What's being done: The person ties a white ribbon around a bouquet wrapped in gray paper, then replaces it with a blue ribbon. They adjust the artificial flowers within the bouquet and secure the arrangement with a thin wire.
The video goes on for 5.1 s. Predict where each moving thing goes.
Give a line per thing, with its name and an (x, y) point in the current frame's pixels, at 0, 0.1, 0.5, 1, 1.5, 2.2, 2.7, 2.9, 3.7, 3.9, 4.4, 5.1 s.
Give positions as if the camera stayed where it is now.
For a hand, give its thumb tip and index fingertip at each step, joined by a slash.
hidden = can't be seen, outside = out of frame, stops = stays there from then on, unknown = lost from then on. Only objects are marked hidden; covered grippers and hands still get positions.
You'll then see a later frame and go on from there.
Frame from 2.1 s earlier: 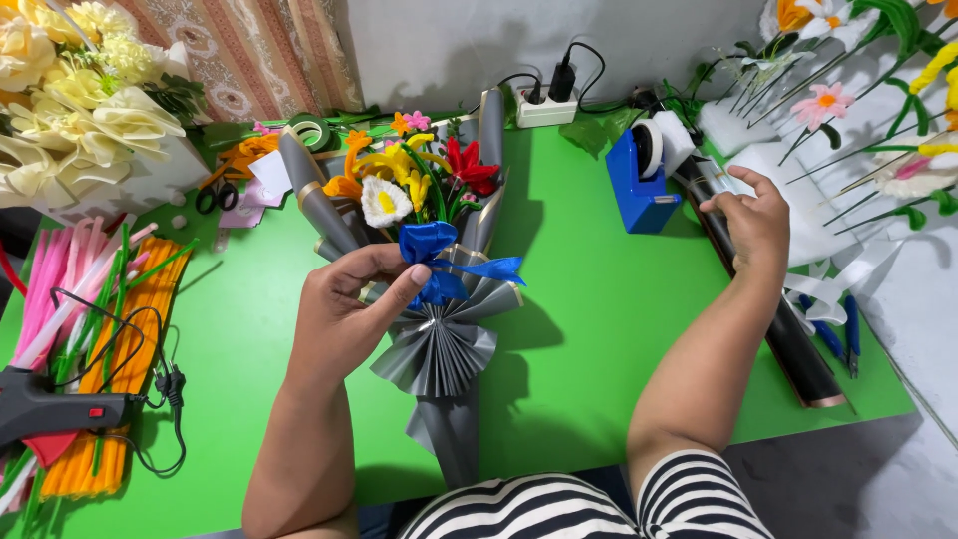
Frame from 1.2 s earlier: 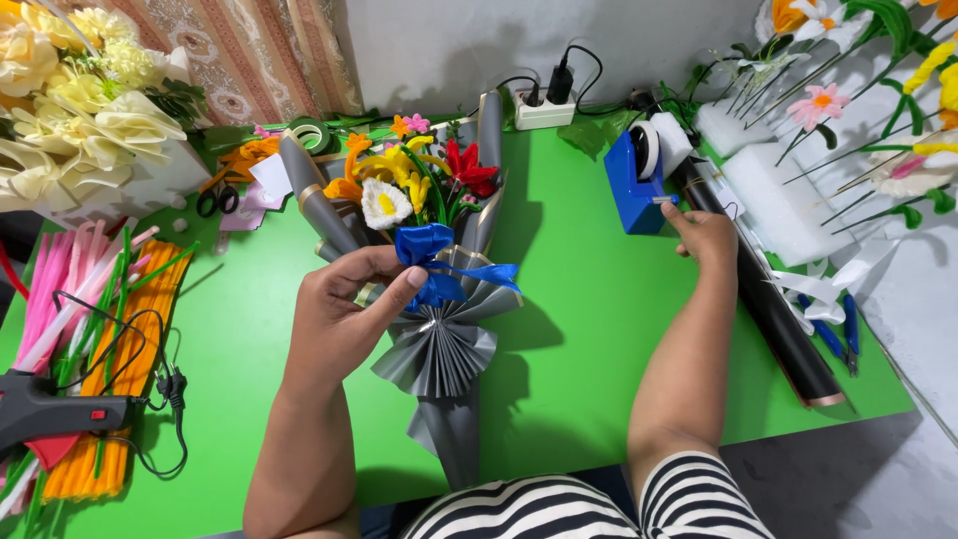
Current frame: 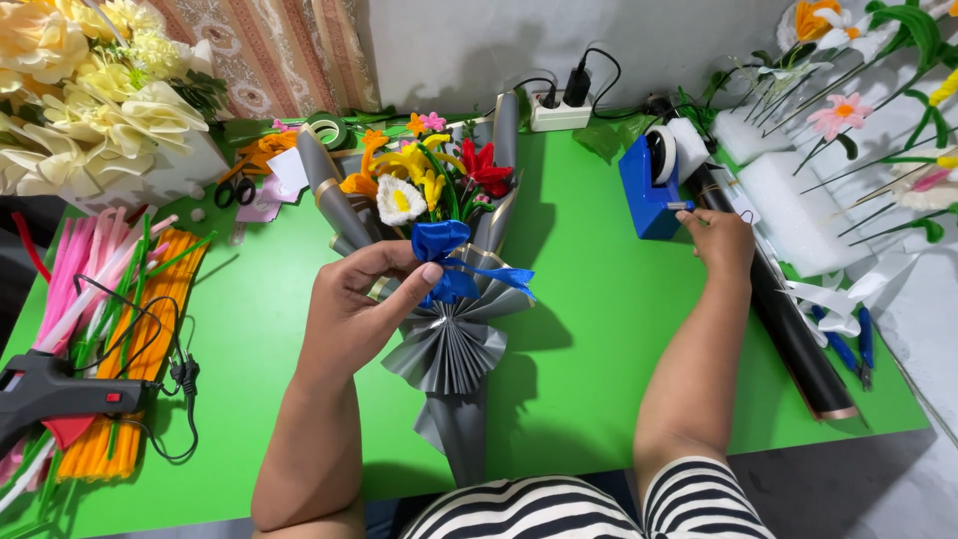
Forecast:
blue satin ribbon bow: (449, 264) (449, 264) (448, 265) (477, 255) (492, 255) (546, 332) (552, 403) stops
piece of clear tape: hidden hidden hidden (704, 206) (562, 293) (600, 301) (631, 308) (645, 311) (539, 333) (538, 333) (496, 291) (490, 295)
left hand: (435, 269)/(434, 264) (438, 269)/(437, 264) (435, 270)/(437, 262) (468, 266)/(469, 253) (491, 270)/(485, 249) (540, 347)/(545, 311) (542, 405)/(564, 358) (564, 346)/(575, 309) (517, 348)/(530, 341) (518, 345)/(525, 341) (462, 292)/(468, 286) (430, 271)/(438, 262)
right hand: (678, 215)/(691, 216) (679, 216)/(692, 215) (678, 237)/(691, 233) (734, 186)/(712, 192) (544, 304)/(567, 298) (831, 343)/(751, 304) (778, 342)/(720, 305) (654, 335)/(635, 309) (530, 361)/(547, 321) (531, 366)/(545, 320) (515, 323)/(524, 280) (534, 326)/(529, 312)

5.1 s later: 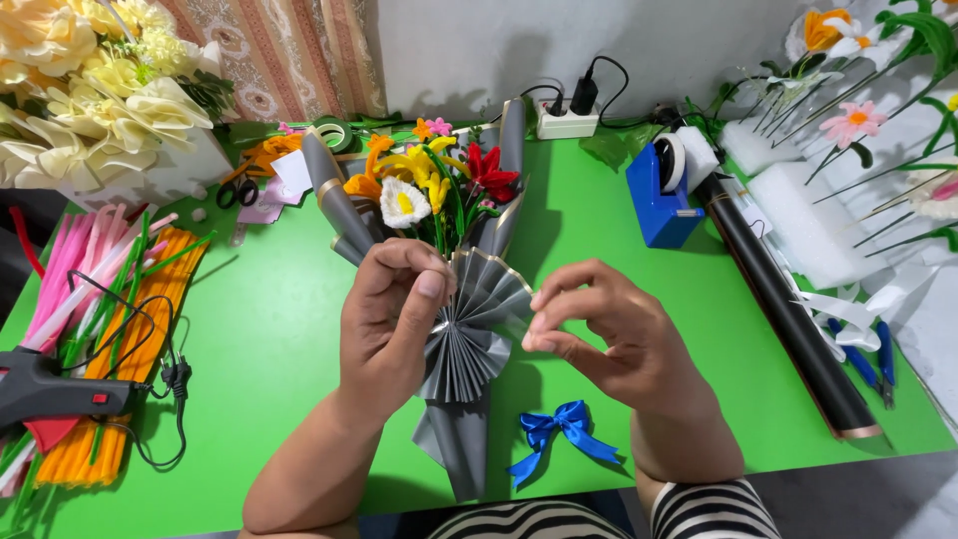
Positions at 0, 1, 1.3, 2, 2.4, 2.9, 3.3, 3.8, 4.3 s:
piece of clear tape: (493, 304) (490, 313) (495, 312) (558, 318) (547, 312) (545, 311) (544, 312) (543, 321) (543, 322)
left hand: (430, 277)/(438, 268) (472, 280)/(460, 275) (477, 271)/(463, 265) (539, 318)/(536, 290) (549, 325)/(536, 298) (541, 322)/(539, 304) (539, 325)/(537, 306) (548, 346)/(543, 314) (542, 337)/(538, 321)
right hand: (539, 338)/(534, 323) (517, 343)/(511, 355) (523, 354)/(514, 362) (572, 325)/(600, 313) (564, 307)/(576, 286) (558, 307)/(571, 281) (558, 311)/(572, 280) stops

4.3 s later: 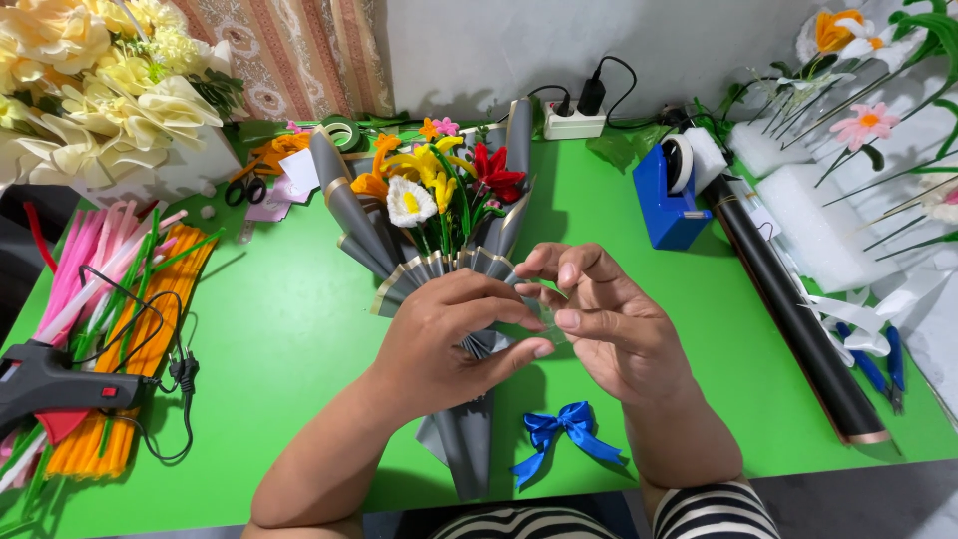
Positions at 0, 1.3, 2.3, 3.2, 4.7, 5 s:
piece of clear tape: (548, 323) (517, 327) (539, 335) (536, 329) (522, 309) (520, 304)
left hand: (547, 338)/(543, 322) (517, 325)/(510, 325) (533, 359)/(536, 345) (529, 342)/(532, 331) (526, 331)/(500, 300) (530, 333)/(505, 292)
right hand: (560, 318)/(573, 285) (575, 330)/(561, 355) (555, 323)/(549, 315) (546, 330)/(539, 320) (536, 318)/(536, 313) (535, 316)/(535, 309)

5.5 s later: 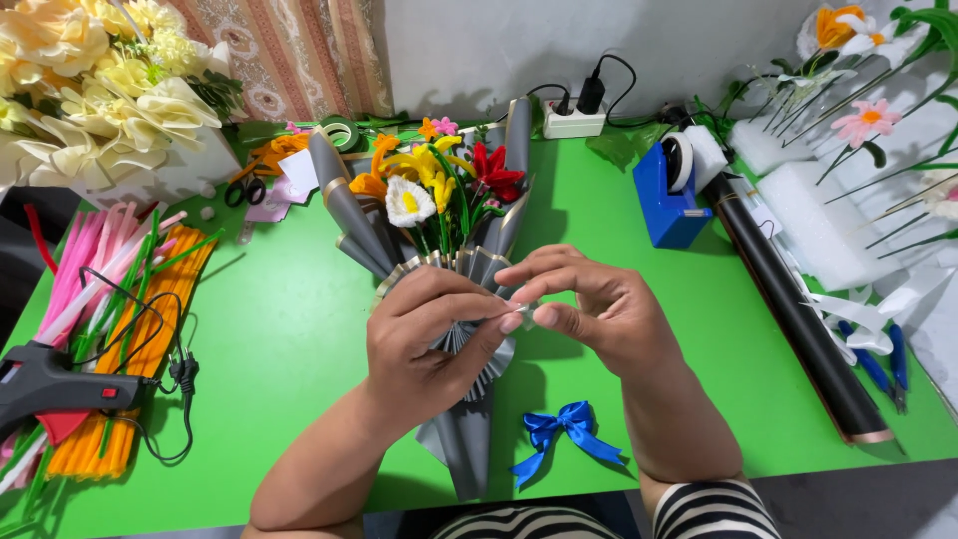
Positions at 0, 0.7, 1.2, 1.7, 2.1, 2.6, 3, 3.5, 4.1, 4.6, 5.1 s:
blue satin ribbon bow: (558, 422) (558, 422) (558, 422) (558, 422) (558, 422) (558, 422) (558, 422) (601, 347) (493, 269) (499, 276) (498, 285)
piece of clear tape: (519, 308) (519, 307) (530, 308) (611, 291) (594, 381) (580, 363) (570, 350) (649, 265) (574, 191) (507, 294) (503, 299)
left hand: (512, 311)/(514, 305) (506, 310)/(504, 305) (509, 306)/(493, 236) (397, 353)/(402, 304) (365, 404)/(355, 342) (340, 415)/(326, 362) (339, 379)/(334, 336) (491, 375)/(484, 268) (465, 288)/(456, 224) (474, 287)/(472, 223) (480, 299)/(485, 248)
right hand: (532, 309)/(516, 299) (537, 326)/(547, 266) (545, 324)/(562, 278) (628, 325)/(647, 285) (606, 398)/(602, 364) (623, 411)/(630, 353) (577, 430)/(576, 346) (630, 349)/(728, 272) (540, 323)/(681, 188) (534, 303)/(581, 199) (528, 294)/(576, 195)

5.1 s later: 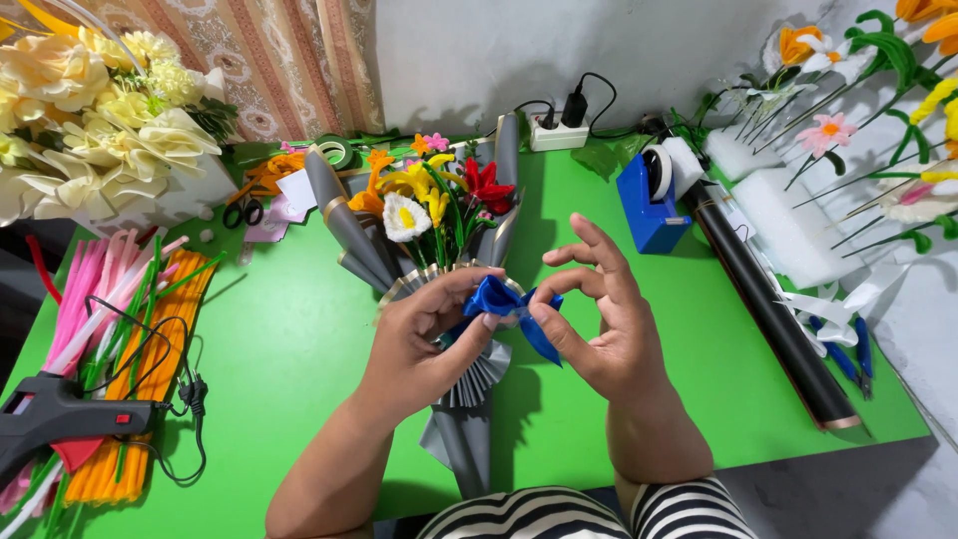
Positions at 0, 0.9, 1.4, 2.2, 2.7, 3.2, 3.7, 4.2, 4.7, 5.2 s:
blue satin ribbon bow: (512, 305) (512, 310) (515, 316) (516, 324) (517, 327) (511, 314) (491, 292) (495, 291) (456, 313) (450, 328)
left hand: (493, 317)/(497, 271) (499, 323)/(491, 301) (489, 329)/(494, 307) (488, 334)/(485, 311) (487, 337)/(482, 303) (473, 320)/(461, 289) (491, 312)/(470, 283) (478, 315)/(451, 253) (427, 311)/(431, 300) (432, 323)/(437, 313)
right hand: (535, 310)/(576, 221) (516, 310)/(564, 240) (521, 320)/(569, 232) (528, 321)/(538, 252) (534, 322)/(540, 255) (544, 300)/(549, 265) (496, 321)/(508, 292) (508, 285)/(514, 254) (468, 303)/(473, 260) (465, 322)/(463, 310)

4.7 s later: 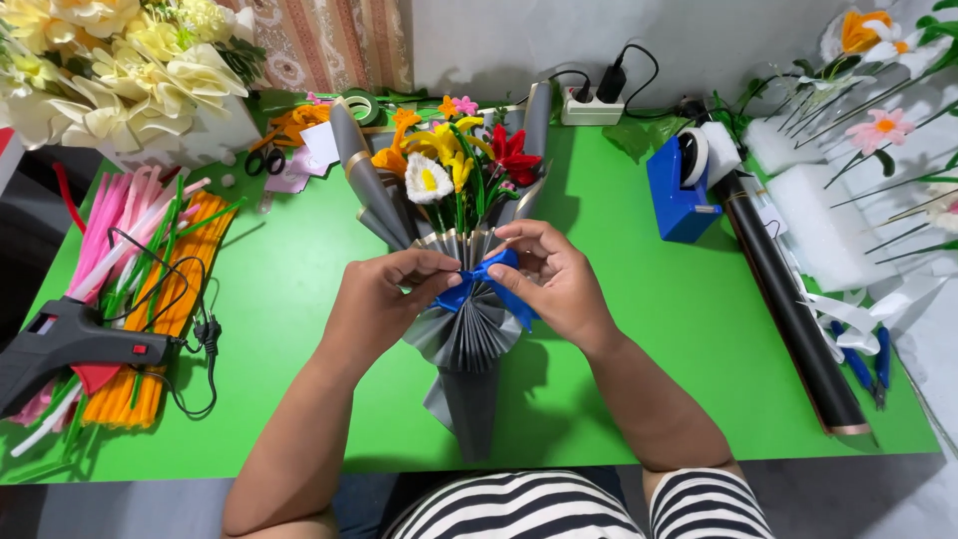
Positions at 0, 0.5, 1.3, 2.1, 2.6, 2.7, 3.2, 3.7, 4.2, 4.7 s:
blue satin ribbon bow: (477, 280) (468, 296) (469, 297) (460, 296) (459, 298) (457, 300) (460, 296) stops
left hand: (449, 275)/(454, 265) (450, 289)/(456, 280) (448, 288)/(442, 279) (417, 313)/(420, 300) (433, 308)/(418, 330) (436, 318)/(421, 346) (442, 291)/(447, 272) (462, 314)/(459, 309) (309, 252)/(303, 224) (305, 232)/(312, 232)
right hand: (491, 272)/(499, 229) (484, 291)/(482, 280) (483, 293)/(490, 271) (466, 303)/(463, 292) (462, 302)/(460, 290) (462, 302)/(459, 291) (468, 294)/(465, 289) (474, 299)/(474, 292) (623, 184)/(623, 177) (608, 228)/(580, 215)

